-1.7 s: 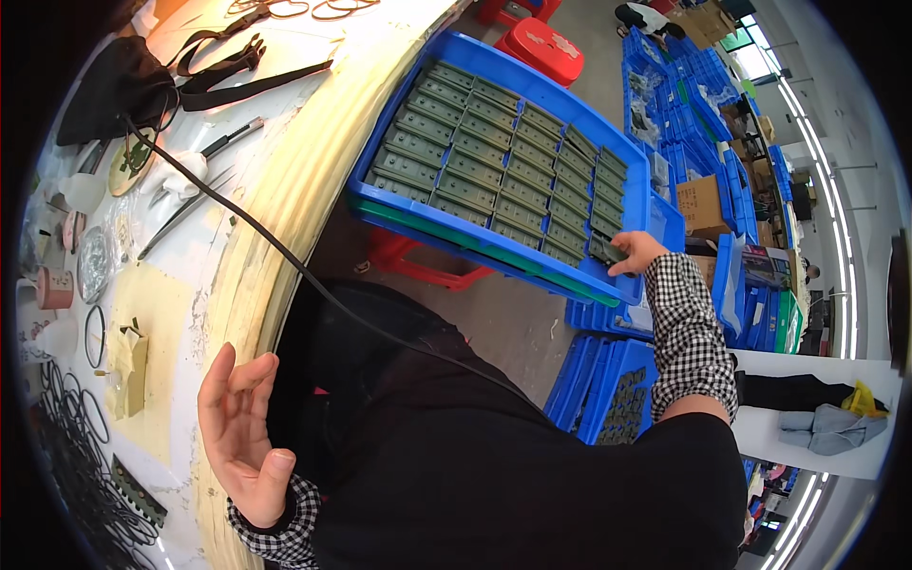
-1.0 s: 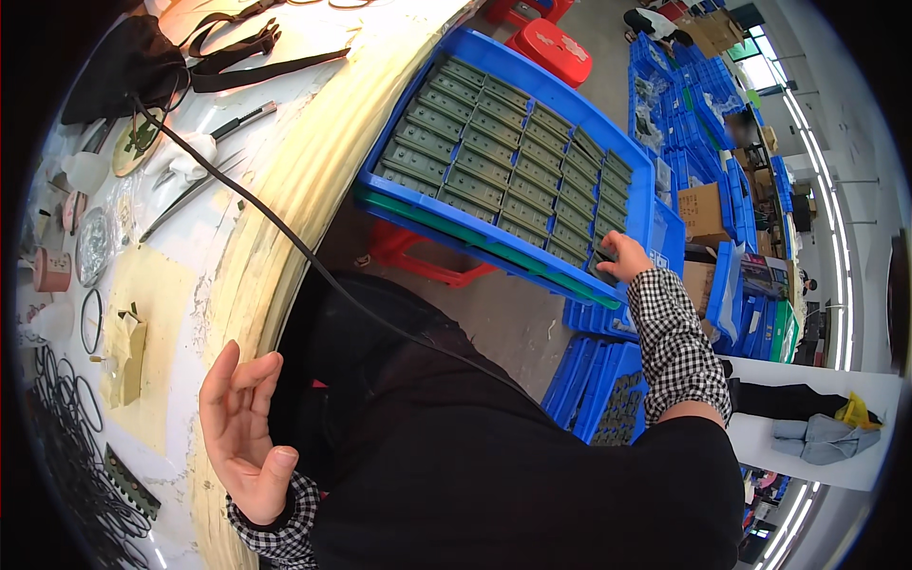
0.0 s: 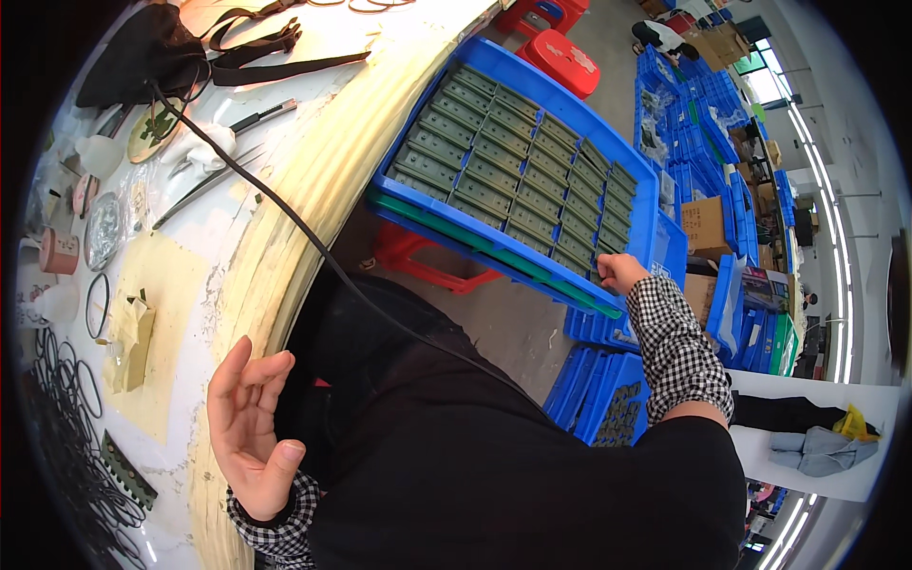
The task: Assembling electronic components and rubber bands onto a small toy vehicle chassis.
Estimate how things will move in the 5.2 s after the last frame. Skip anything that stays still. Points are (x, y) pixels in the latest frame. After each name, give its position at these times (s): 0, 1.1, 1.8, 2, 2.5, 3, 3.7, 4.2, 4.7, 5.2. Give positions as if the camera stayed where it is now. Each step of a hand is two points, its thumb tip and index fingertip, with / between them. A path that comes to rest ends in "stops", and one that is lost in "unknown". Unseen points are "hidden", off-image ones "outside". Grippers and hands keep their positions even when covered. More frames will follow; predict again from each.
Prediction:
green toy tank chassis: hidden hidden outside outside outside hidden hidden (274, 543) (153, 559) (129, 498)
left hand: (296, 444)/(239, 338) (314, 448)/(264, 371) unknown
right hand: (605, 282)/(608, 273) (610, 231)/(617, 228) (223, 304)/(203, 317) (240, 292)/(219, 306) (261, 268)/(245, 273) (324, 229)/(305, 232) (356, 244)/(335, 237) (362, 161)/(349, 153) (360, 70)/(350, 58) (343, 62)/(338, 67)

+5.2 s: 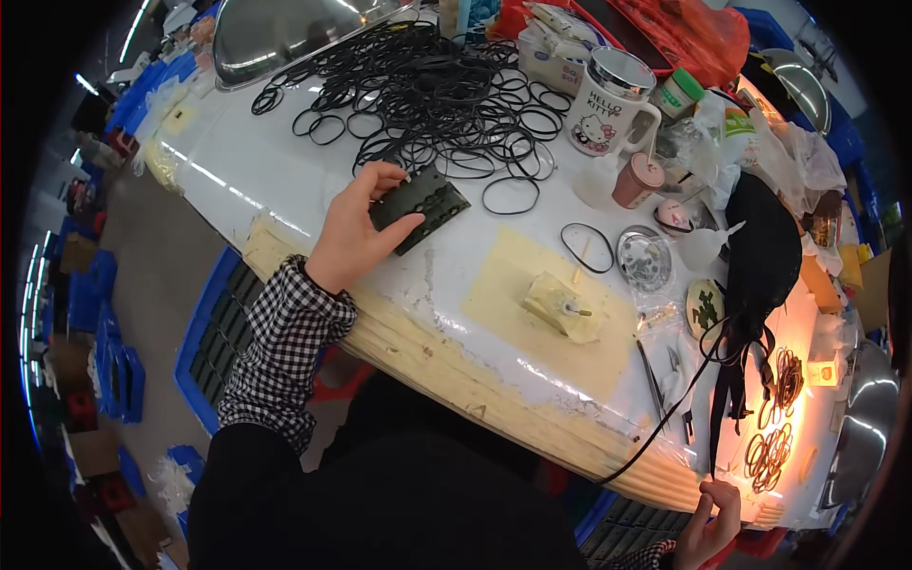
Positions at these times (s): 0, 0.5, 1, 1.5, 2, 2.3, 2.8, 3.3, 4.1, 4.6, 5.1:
green toy tank chassis: (403, 208) (399, 219) (402, 229) stops
green toy tank chassis: hidden hidden hidden (293, 274) (274, 269) (273, 295) (280, 298) (270, 296) (253, 291) hidden hidden
stack of green toy tank chassis: hidden hidden hidden hidden hidden hidden hidden hidden (232, 299) (355, 231) (440, 238)
left hand: (415, 217)/(402, 177) (377, 200)/(432, 204) (377, 179)/(435, 184) (301, 281)/(288, 264) (276, 289)/(266, 270) (272, 312)/(261, 290) (285, 319)/(268, 295) (292, 241)/(283, 223) (226, 288)/(235, 283) (337, 264)/(374, 201) (413, 214)/(452, 230)
right hand: (711, 488)/(709, 483) (694, 496)/(694, 492) (675, 514)/(676, 505) (663, 493)/(664, 485) (653, 507)/(656, 498) (644, 503)/(645, 494) (638, 504)/(639, 494) (634, 504)/(636, 494) (631, 496)/(637, 487) (614, 502)/(626, 491) (615, 499)/(631, 489)

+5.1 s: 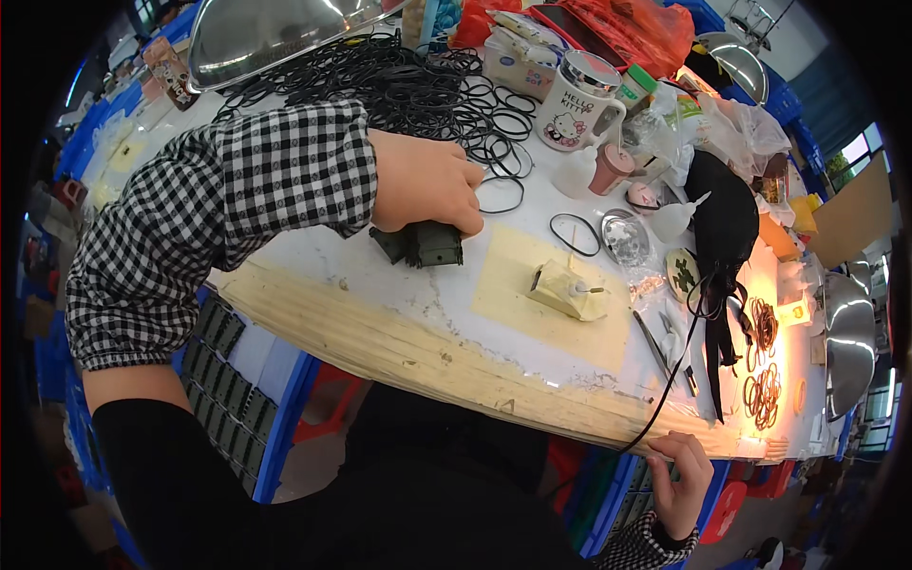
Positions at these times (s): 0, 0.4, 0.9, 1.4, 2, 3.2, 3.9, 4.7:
stack of green toy tank chassis: (436, 242) (421, 222) stops
green toy tank chassis with wheels: hidden (437, 201) (437, 207) (424, 212) (383, 166) (535, 366) (485, 341) (492, 361)
black rubber track band: hidden hidden hidden hidden (778, 398) (616, 379) (568, 365) (571, 363)
left hand: (404, 221)/(447, 233) (399, 205)/(471, 224) (434, 248)/(470, 205) (424, 223)/(424, 185) (376, 192)/(362, 142) (548, 393)/(575, 360) (494, 352)/(532, 321) (503, 379)/(539, 350)
right hand: (645, 460)/(658, 447) (643, 456)/(655, 440) (752, 414)/(750, 417) (779, 399)/(780, 399) (785, 390)/(783, 396) (628, 362)/(635, 356) (597, 373)/(593, 347) (597, 373)/(599, 330)

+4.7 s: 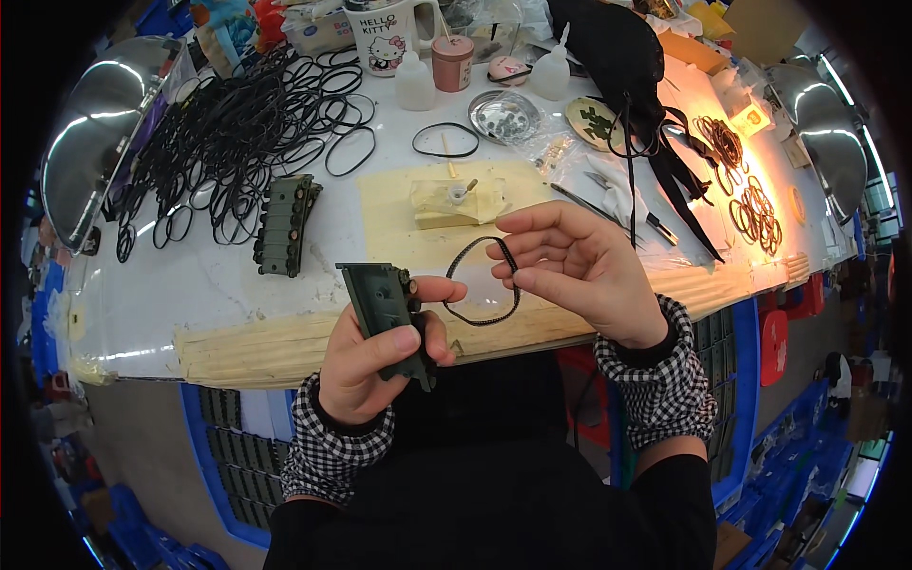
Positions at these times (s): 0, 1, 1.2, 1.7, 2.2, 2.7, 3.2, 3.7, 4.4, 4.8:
green toy tank chassis with wheels: (386, 322) (383, 327) (397, 326) (402, 332) (398, 322) (406, 322) (429, 311) stops
black rubber track band: (480, 281) (476, 304) (463, 311) (490, 300) (496, 301) (503, 323) (455, 300) (459, 308) (454, 305) (452, 300)
left hand: (405, 336)/(441, 284) (387, 343)/(431, 293) (404, 342)/(446, 295) (414, 352)/(458, 308) (406, 323)/(435, 274) (372, 290)/(439, 248) (426, 301)/(445, 273) (435, 307)/(445, 271) (432, 308)/(447, 277) (421, 302)/(439, 275)
right hand: (520, 278)/(501, 228) (511, 320)/(495, 264) (501, 302)/(467, 268) (527, 259)/(499, 244) (511, 283)/(503, 267) (505, 285)/(495, 265) (468, 278)/(466, 267) (472, 275)/(471, 271) (469, 280)/(472, 276) (466, 273)/(460, 271)

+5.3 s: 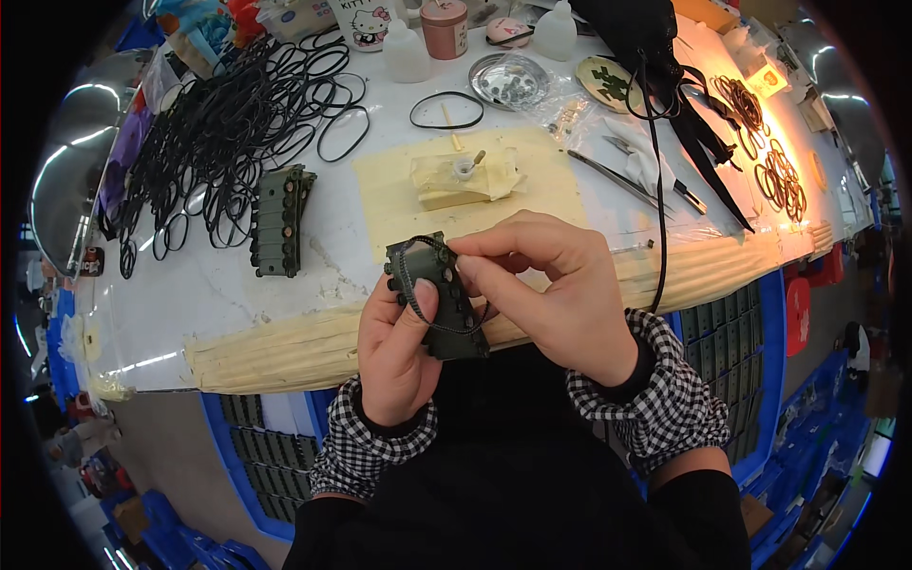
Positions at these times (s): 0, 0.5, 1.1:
black rubber track band: (442, 286) (459, 298) (444, 290)
left hand: (415, 285)/(440, 256) (429, 297)/(444, 259) (414, 295)/(431, 257)
right hand: (470, 271)/(461, 248) (481, 285)/(463, 261) (473, 291)/(451, 254)

